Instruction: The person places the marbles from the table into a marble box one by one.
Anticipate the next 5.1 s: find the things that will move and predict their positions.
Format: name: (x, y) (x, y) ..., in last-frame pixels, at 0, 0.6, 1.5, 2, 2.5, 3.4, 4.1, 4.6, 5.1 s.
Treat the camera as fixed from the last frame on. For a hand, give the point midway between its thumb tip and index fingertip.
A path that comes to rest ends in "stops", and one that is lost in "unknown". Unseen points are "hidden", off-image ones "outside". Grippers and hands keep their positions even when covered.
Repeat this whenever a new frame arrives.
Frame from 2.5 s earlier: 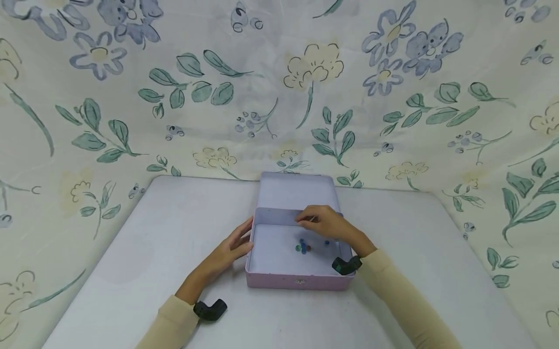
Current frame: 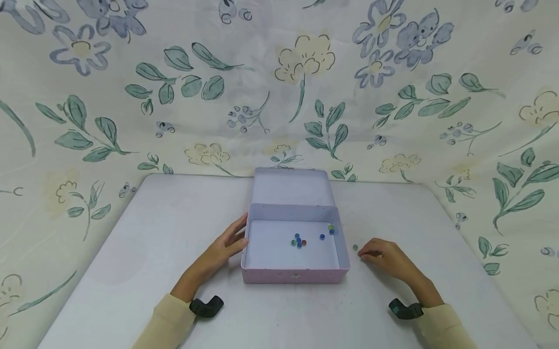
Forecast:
green glass marble: (361, 256) (363, 253) (352, 230) (319, 217) (297, 218) hidden hidden (296, 233) (296, 233)
right hand: (346, 255) (349, 252) (336, 230) (306, 219) (285, 220) (275, 234) (276, 237) (278, 222) (299, 214)

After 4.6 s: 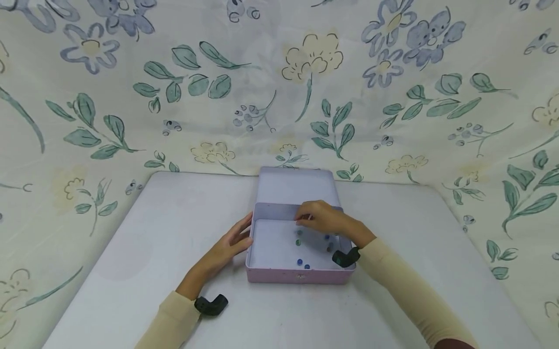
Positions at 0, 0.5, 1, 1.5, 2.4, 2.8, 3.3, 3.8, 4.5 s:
green glass marble: (360, 248) (360, 248) (360, 248) (360, 248) (361, 248) (358, 248) (359, 247) (356, 222) (313, 213)
right hand: (282, 222) (304, 214) (334, 219) (348, 238) (344, 247) (343, 247) (345, 246) (340, 223) (300, 214)

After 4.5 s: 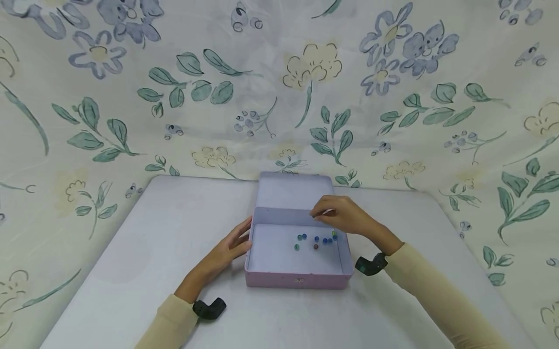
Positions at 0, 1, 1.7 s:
green glass marble: (313, 216) (296, 229) hidden
right hand: (300, 218) (282, 232) unknown

